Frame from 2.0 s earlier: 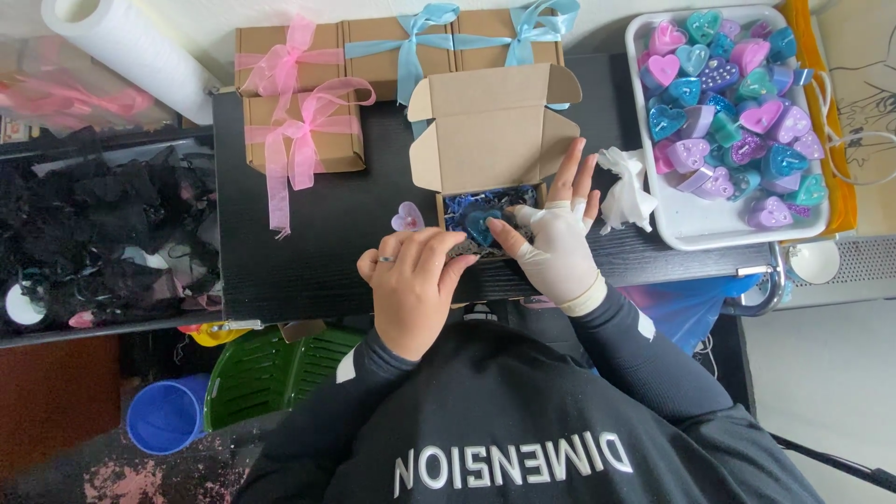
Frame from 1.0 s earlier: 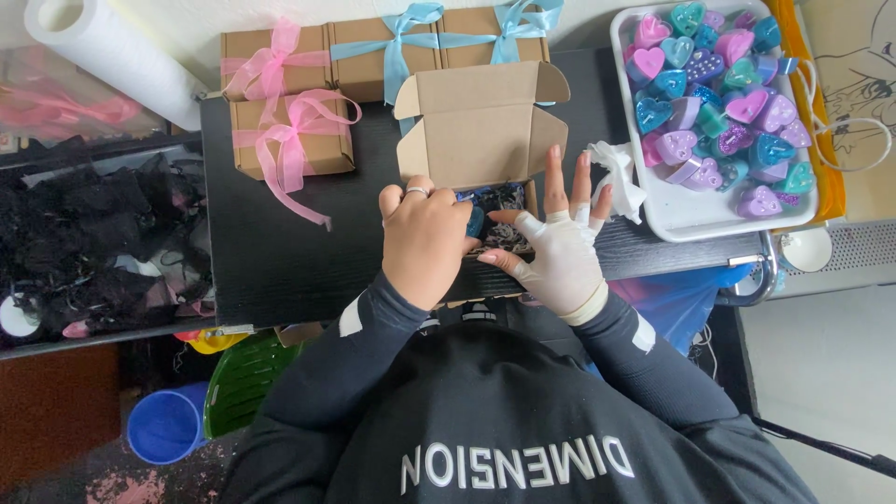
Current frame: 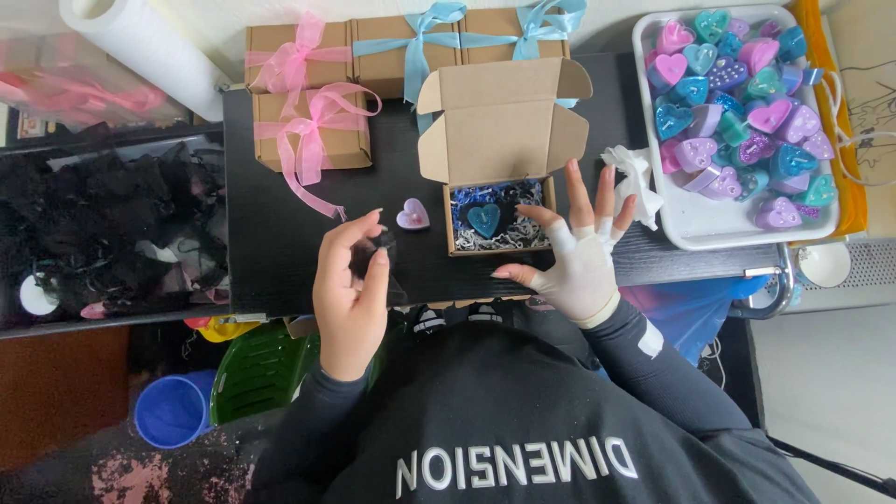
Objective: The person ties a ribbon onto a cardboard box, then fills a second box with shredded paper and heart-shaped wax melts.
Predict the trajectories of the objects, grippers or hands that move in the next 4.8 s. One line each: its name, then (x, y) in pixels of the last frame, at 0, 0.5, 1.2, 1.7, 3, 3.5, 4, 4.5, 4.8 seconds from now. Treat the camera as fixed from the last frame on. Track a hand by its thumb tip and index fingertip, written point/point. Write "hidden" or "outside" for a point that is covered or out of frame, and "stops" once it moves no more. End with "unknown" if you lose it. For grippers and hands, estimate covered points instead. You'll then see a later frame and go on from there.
open cardboard box with shredded paper: (500, 165) (499, 164) (524, 143) stops
lilac heart wax melt: (412, 214) (412, 214) (412, 214) (412, 214) (407, 217) (465, 245) (524, 273) (525, 281) (505, 279)
black mesh drawstring pouch: (378, 266) (428, 285) (455, 308) (459, 331) (377, 304) (392, 293) (471, 287) (487, 287) (481, 285)
left hand: (387, 257)/(379, 218) (423, 285)/(397, 238) (454, 296)/(440, 243) (455, 295)/(434, 240) (388, 316)/(356, 248) (409, 301)/(359, 229) (485, 315)/(467, 222) (491, 308)/(487, 224) (492, 309)/(483, 219)
right hand: (494, 271)/(525, 214) (476, 259)/(476, 243) (464, 307)/(472, 293) (484, 321)/(509, 316) (437, 255)/(387, 206) (433, 284)/(425, 242) (503, 298)/(523, 250) (518, 316)/(517, 261) (503, 311)/(505, 248)

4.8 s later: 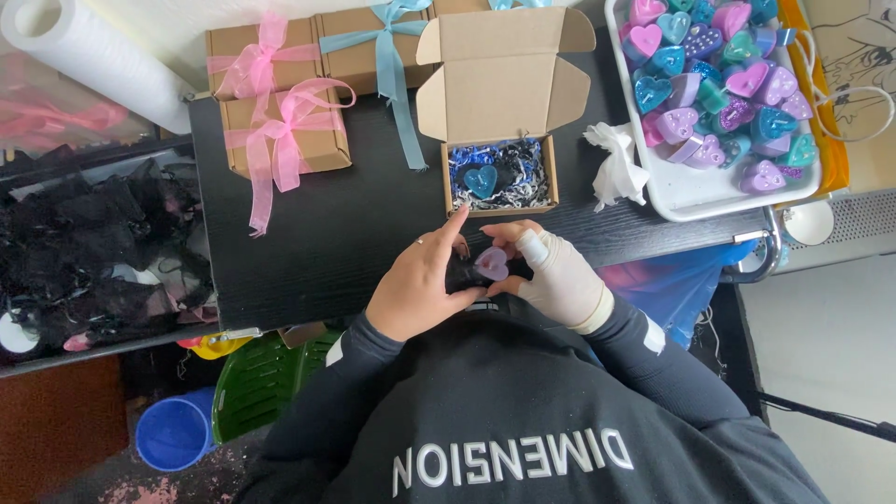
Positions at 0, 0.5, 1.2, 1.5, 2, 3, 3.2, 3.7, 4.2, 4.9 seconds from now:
lilac heart wax melt: (491, 263) (497, 265) (460, 263) hidden hidden (452, 275) (448, 277) (448, 284) stops
black mesh drawstring pouch: (468, 272) (470, 270) (466, 263) (456, 261) (454, 261) (453, 259) (446, 265) (442, 272) stops
left hand: (482, 296)/(462, 204) (483, 291)/(462, 198) (479, 284)/(453, 197) (477, 275)/(451, 195) (472, 274)/(446, 195) (440, 246)/(434, 222) (442, 244)/(436, 222) (422, 239)/(404, 215) (427, 242)/(415, 225) (409, 230)/(393, 221)
right hand: (492, 297)/(488, 232) (500, 297)/(496, 235) (465, 302)/(471, 230) (460, 297)/(457, 223) (461, 275)/(472, 254) (470, 272)/(476, 224) (448, 263)/(445, 229) (462, 270)/(466, 255) (442, 264)/(447, 250) (449, 269)/(460, 252)

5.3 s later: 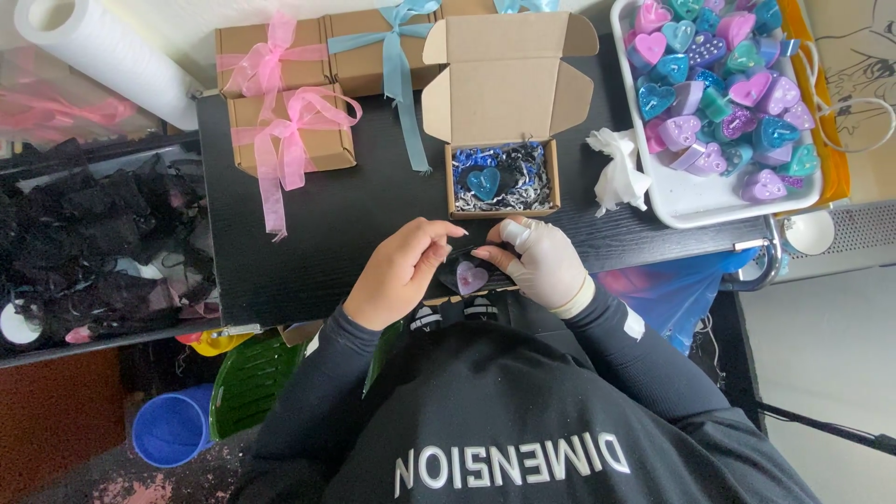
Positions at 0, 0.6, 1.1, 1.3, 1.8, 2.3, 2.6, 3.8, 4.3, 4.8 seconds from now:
lilac heart wax melt: (470, 277) (472, 283) (474, 281) (474, 280) (477, 280) (486, 281) (488, 278) (502, 282) (499, 274) (514, 192)
black mesh drawstring pouch: (463, 269) (466, 273) (466, 269) (467, 267) (474, 269) (487, 270) (490, 267) (504, 258) (494, 266) (509, 193)
left hand: (441, 240)/(452, 228) (452, 251)/(450, 243) (445, 236)/(445, 238) (451, 233)/(450, 233) (436, 211)/(434, 220) (435, 209)/(433, 218) (432, 206)/(429, 214) (504, 304)/(484, 232) (505, 297)/(475, 226) (523, 216)/(513, 168)
right hand: (476, 258)/(494, 246) (480, 262)/(493, 248) (480, 255)/(493, 243) (479, 252)/(492, 241) (484, 264)/(506, 259) (489, 261)/(477, 247) (488, 255)/(484, 246) (528, 248)/(531, 224) (512, 294)/(497, 257) (523, 212)/(533, 186)

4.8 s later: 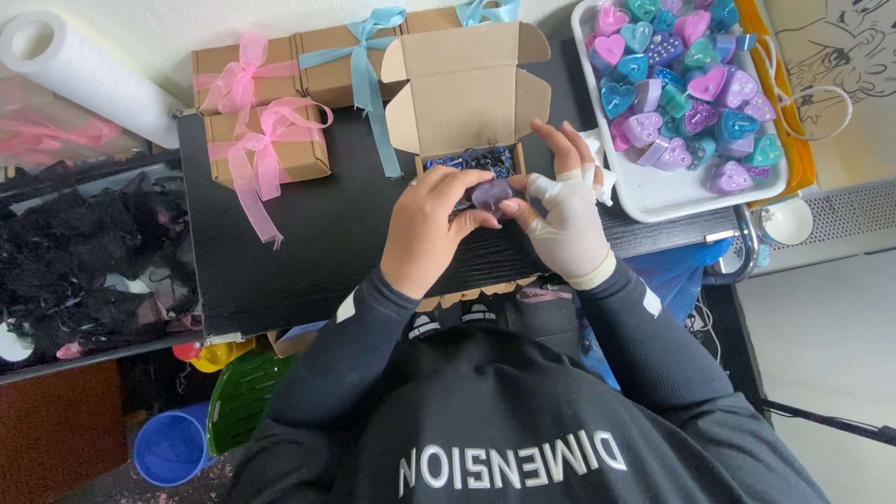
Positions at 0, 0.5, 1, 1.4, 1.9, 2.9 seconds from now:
open cardboard box with shredded paper: (468, 133) (468, 133) (468, 133) (468, 133) (468, 133) (460, 199)
lilac heart wax melt: (490, 195) (491, 188) (494, 187) (497, 188) (498, 190) (478, 245)
black mesh drawstring pouch: (484, 196) (491, 188) (494, 187) (497, 188) (498, 190) (481, 242)
left hand: (499, 217)/(486, 171) (493, 205)/(484, 175) (491, 197)/(482, 177) (497, 207)/(484, 189) (500, 200)/(486, 194) (439, 286)/(342, 208)
right hand: (501, 213)/(509, 188) (505, 204)/(510, 181) (507, 206)/(510, 179) (506, 195)/(520, 185) (510, 192)/(515, 185) (514, 268)/(585, 165)

